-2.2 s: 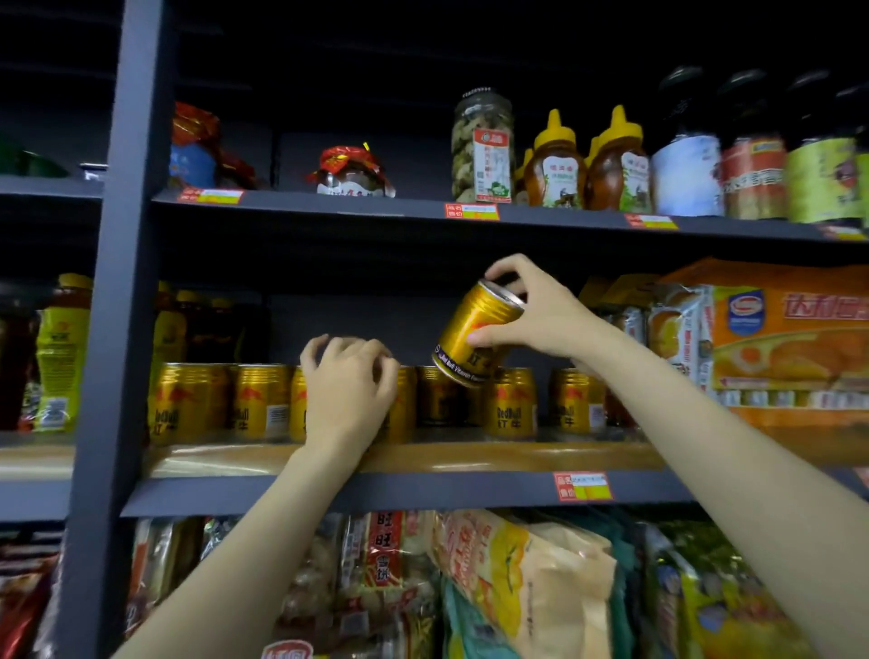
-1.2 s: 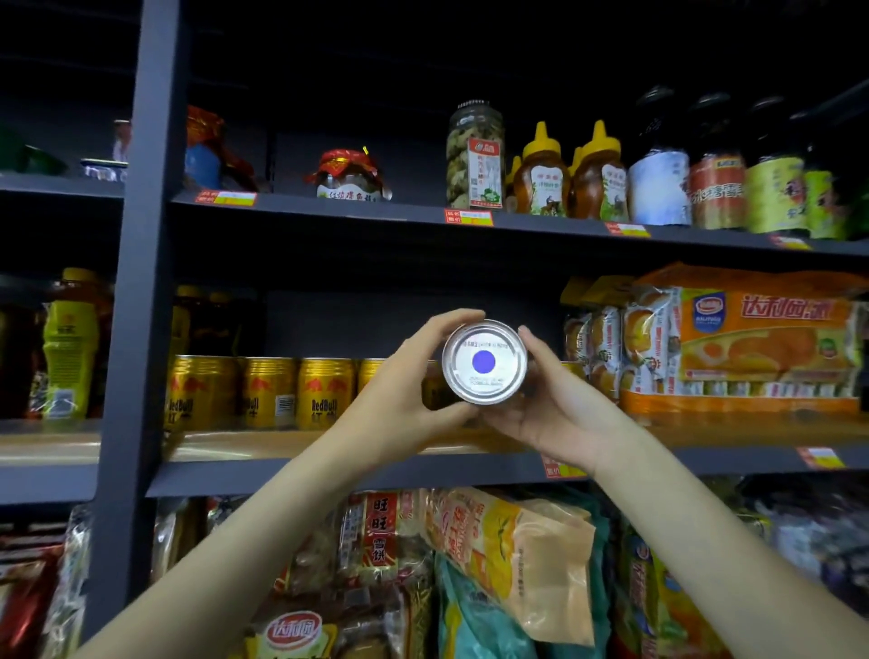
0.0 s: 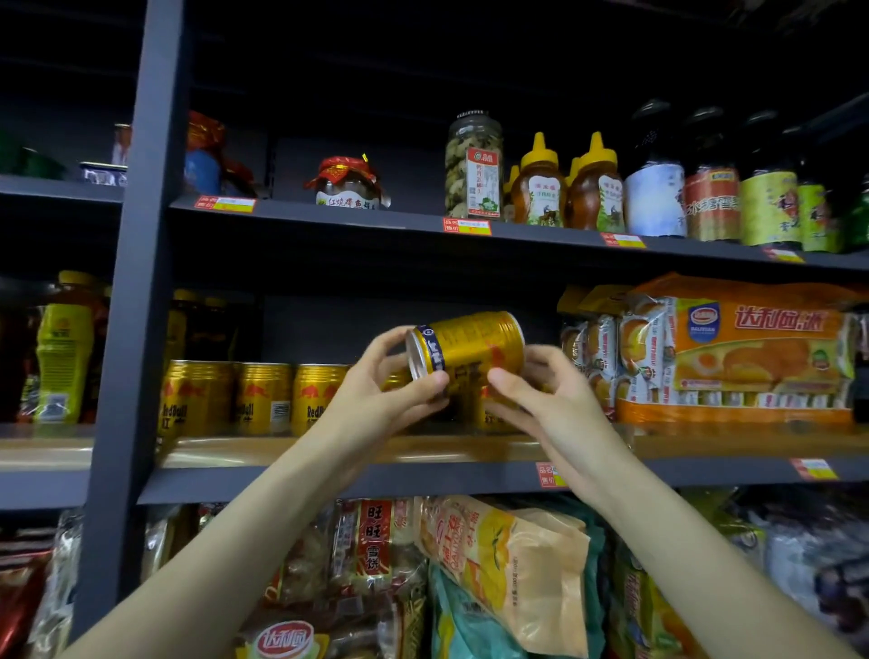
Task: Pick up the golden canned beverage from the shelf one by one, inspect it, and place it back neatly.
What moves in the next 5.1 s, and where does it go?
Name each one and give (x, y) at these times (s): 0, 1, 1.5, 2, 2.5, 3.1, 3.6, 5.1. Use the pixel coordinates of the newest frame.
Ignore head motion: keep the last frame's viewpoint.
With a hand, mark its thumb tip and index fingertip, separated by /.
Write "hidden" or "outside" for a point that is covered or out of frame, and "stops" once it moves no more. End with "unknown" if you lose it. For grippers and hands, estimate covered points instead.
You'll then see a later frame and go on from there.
gold Red Bull can: (466, 351) (565, 329) (572, 384) (577, 400) (577, 400) (577, 400) hidden hidden
gold Red Bull can: (432, 393) (432, 393) (432, 393) (432, 393) (431, 396) (473, 327) (524, 388) (505, 367)
left hand: (448, 376)/(429, 330) (418, 365)/(423, 337) (416, 380)/(402, 375) (398, 360)/(393, 374) (399, 360)/(394, 372) (399, 357)/(397, 345) (489, 384)/(483, 365) (466, 363)/(484, 373)
right hand: (486, 373)/(503, 345) (559, 311)/(589, 295) (540, 364)/(568, 346) (479, 338)/(483, 327) (416, 383)/(419, 366) (469, 328)/(483, 293) (544, 420)/(548, 363) (514, 386)/(536, 319)

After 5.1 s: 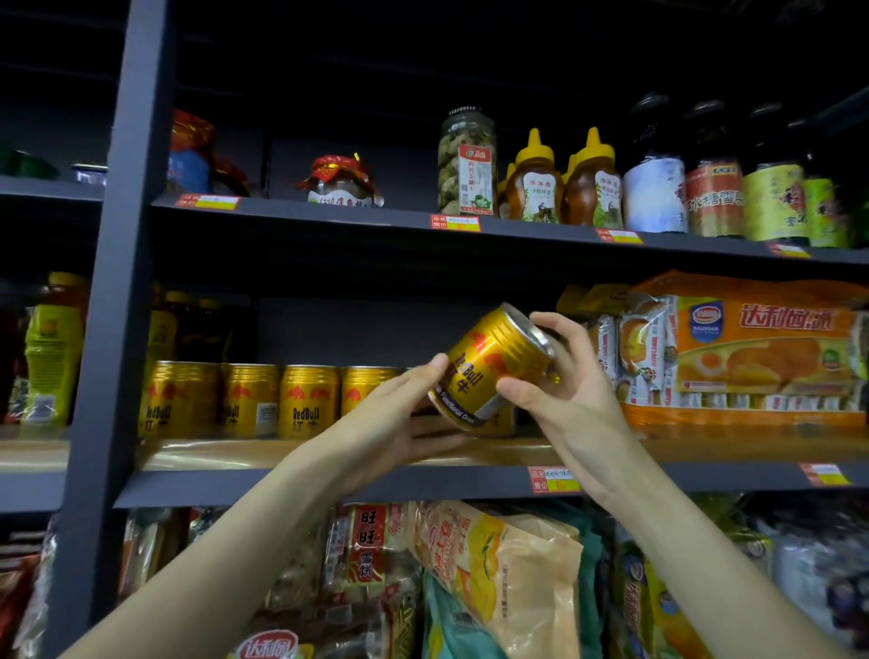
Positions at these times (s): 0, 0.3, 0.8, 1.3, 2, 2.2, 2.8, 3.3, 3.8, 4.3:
gold Red Bull can: (492, 367) (465, 345) (521, 373) (570, 380) (566, 402) (559, 403) (546, 405) stops
gold Red Bull can: hidden hidden hidden (420, 394) (420, 394) (420, 394) (420, 394) (418, 387) (425, 397) (458, 353)
left hand: (451, 362)/(473, 373) (449, 369)/(431, 313) (413, 386)/(429, 361) (391, 388)/(407, 358) (409, 367)/(423, 349) (402, 360)/(413, 343) (393, 361)/(380, 382) (396, 401)/(386, 370) (397, 399)/(387, 365) (409, 393)/(402, 351)
right hand: (499, 387)/(524, 317) (493, 371)/(498, 341) (478, 411)/(529, 307) (540, 357)/(564, 334) (543, 394)/(553, 371) (538, 394)/(545, 372) (424, 354)/(424, 323) (413, 381)/(398, 347) (417, 396)/(400, 370) (454, 366)/(455, 306)

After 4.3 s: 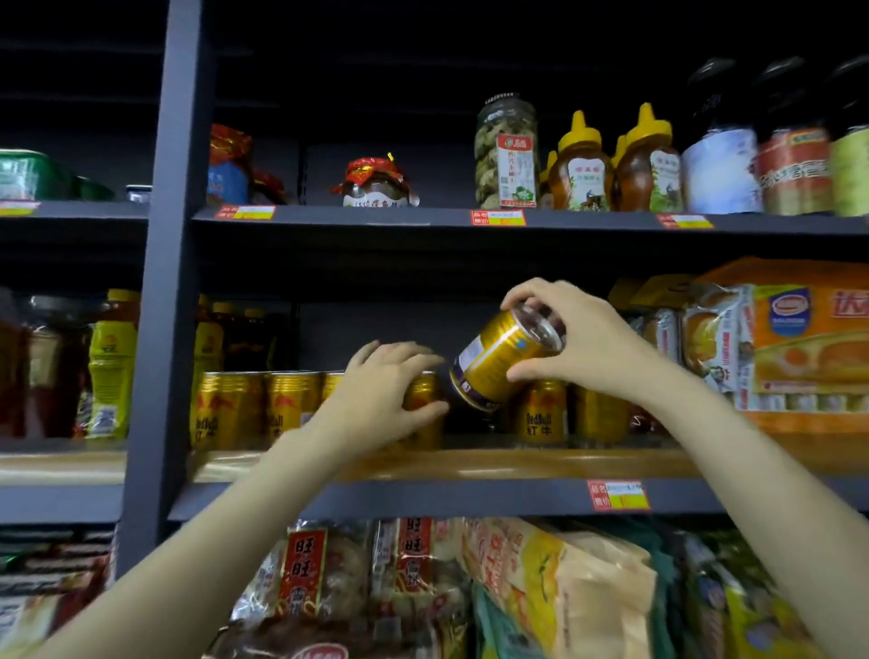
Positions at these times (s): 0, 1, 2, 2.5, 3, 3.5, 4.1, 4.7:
gold Red Bull can: (505, 357) (527, 392) (498, 364) (519, 370) (617, 350) (604, 378) (617, 387) (594, 408)
left hand: (454, 400)/(444, 355) (483, 432)/(480, 332) (443, 352)/(484, 389) (465, 364)/(484, 360) (465, 391)/(473, 360) (472, 409)/(462, 405) (470, 406)/(458, 407) (525, 391)/(508, 344)
right hand: (501, 372)/(500, 306) (546, 428)/(574, 325) (518, 393)/(539, 334) (503, 401)/(552, 297) (589, 323)/(621, 299) (594, 358)/(610, 339) (589, 367)/(609, 345) (562, 406)/(558, 364)

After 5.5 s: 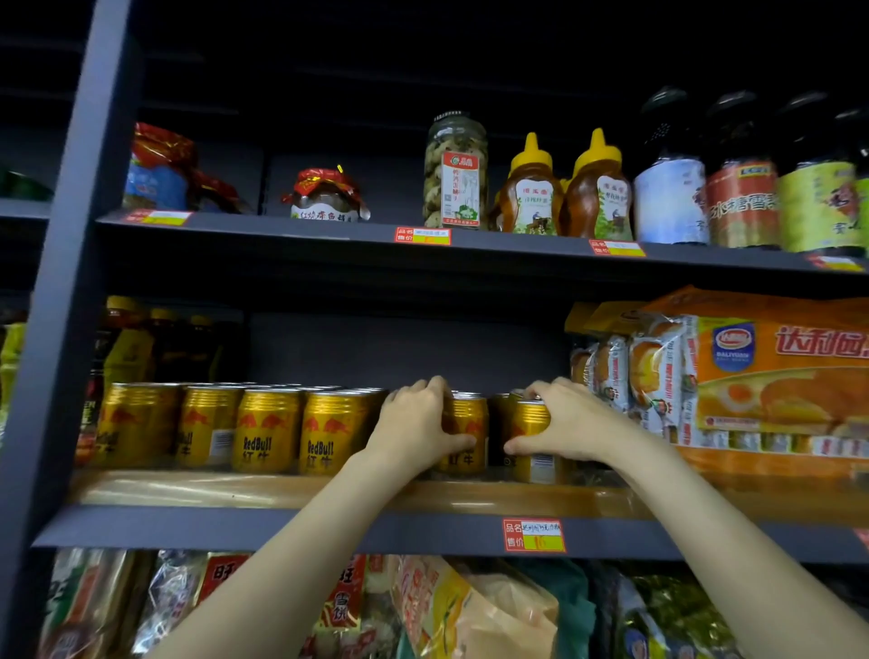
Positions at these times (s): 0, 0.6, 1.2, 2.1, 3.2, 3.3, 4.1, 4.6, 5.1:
gold Red Bull can: (540, 439) (533, 439) (515, 439) (473, 442) stops
gold Red Bull can: hidden hidden (398, 425) (355, 401) (324, 368) (337, 388) (352, 388) (397, 396) (389, 389)
gold Red Bull can: (463, 433) (462, 436) (368, 444) stops
left hand: (475, 428)/(450, 381) (462, 430)/(453, 385) (294, 409)/(314, 366) (303, 420)/(298, 373) (290, 413)/(284, 329) (303, 427)/(302, 332) (292, 426)/(297, 363) (292, 410)/(305, 376) (286, 414)/(304, 395)
right hand: (497, 440)/(517, 381) (496, 448)/(502, 385) (428, 390)/(434, 359) (328, 396)/(400, 373) (341, 397)/(378, 366) (356, 381)/(378, 371) (330, 405)/(383, 323) (403, 363)/(447, 345) (358, 359)/(387, 341)

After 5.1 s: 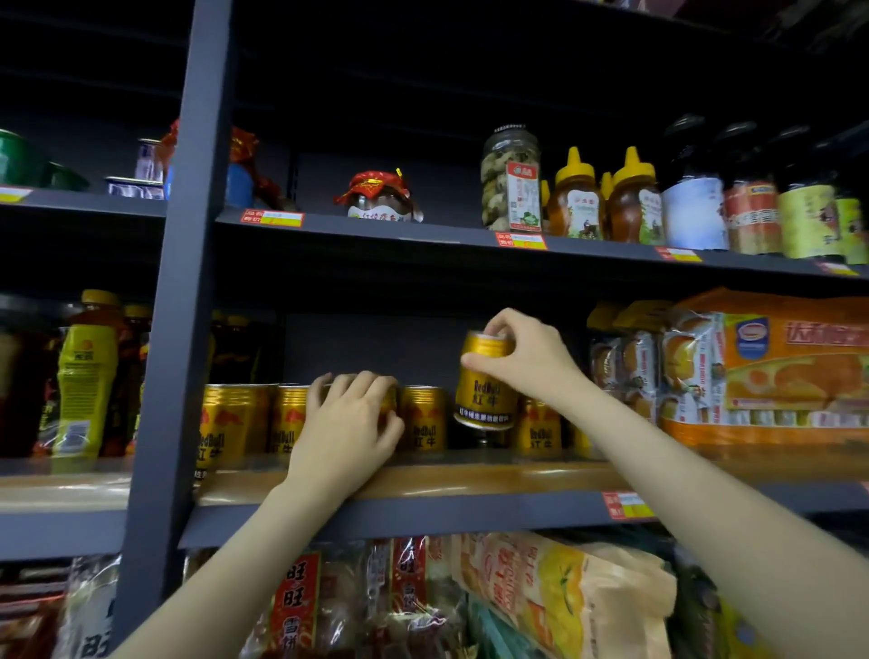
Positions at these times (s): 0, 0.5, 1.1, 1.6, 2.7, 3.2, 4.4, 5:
gold Red Bull can: (486, 382) (479, 421) stops
gold Red Bull can: (424, 420) (424, 420) (424, 420) (452, 405) (527, 383) (519, 411) (569, 390) (531, 375)
left hand: (394, 409)/(391, 391) (391, 410)/(391, 393) (391, 411)/(392, 392) (393, 409)/(390, 382) (477, 404)/(470, 369) (490, 452)/(478, 363) (422, 425)/(428, 384) (391, 423)/(386, 403)
right hand: (458, 355)/(479, 338) (474, 433)/(467, 385) (448, 397)/(436, 355) (431, 399)/(451, 368) (556, 398)/(557, 373) (549, 401)/(532, 381) (529, 419)/(591, 343) (533, 332)/(532, 328)

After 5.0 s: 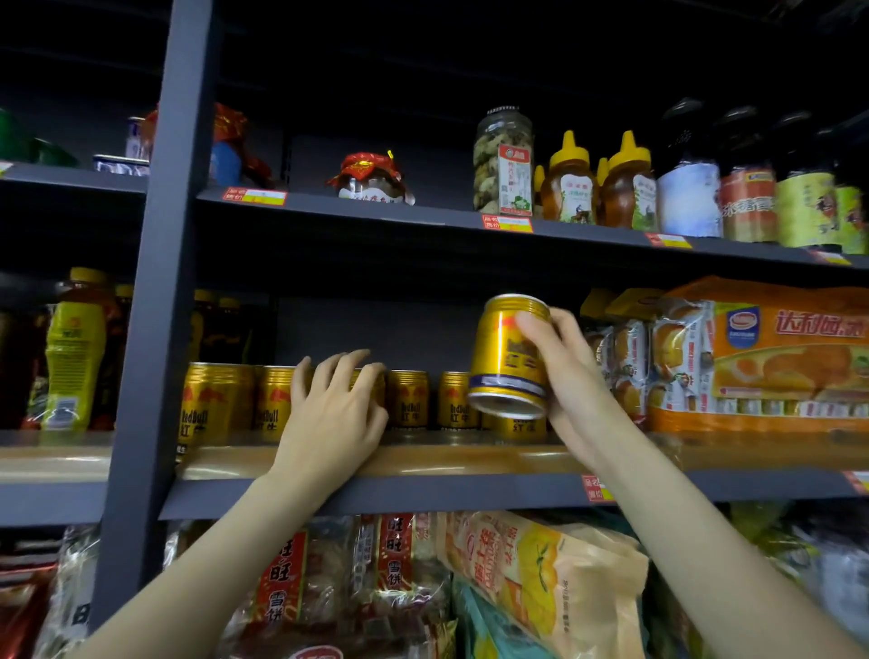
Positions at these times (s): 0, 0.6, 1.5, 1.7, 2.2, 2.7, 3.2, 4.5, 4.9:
gold Red Bull can: (511, 356) (464, 402) (461, 407) (461, 407) (461, 407) (461, 407) (461, 407) (461, 407) hidden
gold Red Bull can: (407, 399) (407, 399) (407, 399) (406, 399) (431, 359) (515, 366) (520, 392) (546, 388) (552, 397)
left hand: (374, 403)/(371, 385) (372, 404)/(372, 384) (361, 392)/(355, 367) (362, 393)/(355, 374) (360, 391)/(354, 361) (484, 385)/(446, 349) (521, 441)/(492, 323) (457, 432)/(466, 378) (546, 462)/(505, 368)
right hand: (513, 313)/(515, 310) (441, 398)/(466, 360) (427, 397)/(426, 346) (399, 402)/(396, 353) (420, 361)/(436, 304) (532, 389)/(538, 345) (561, 386)/(516, 381) (500, 420)/(543, 327) (566, 372)/(535, 365)

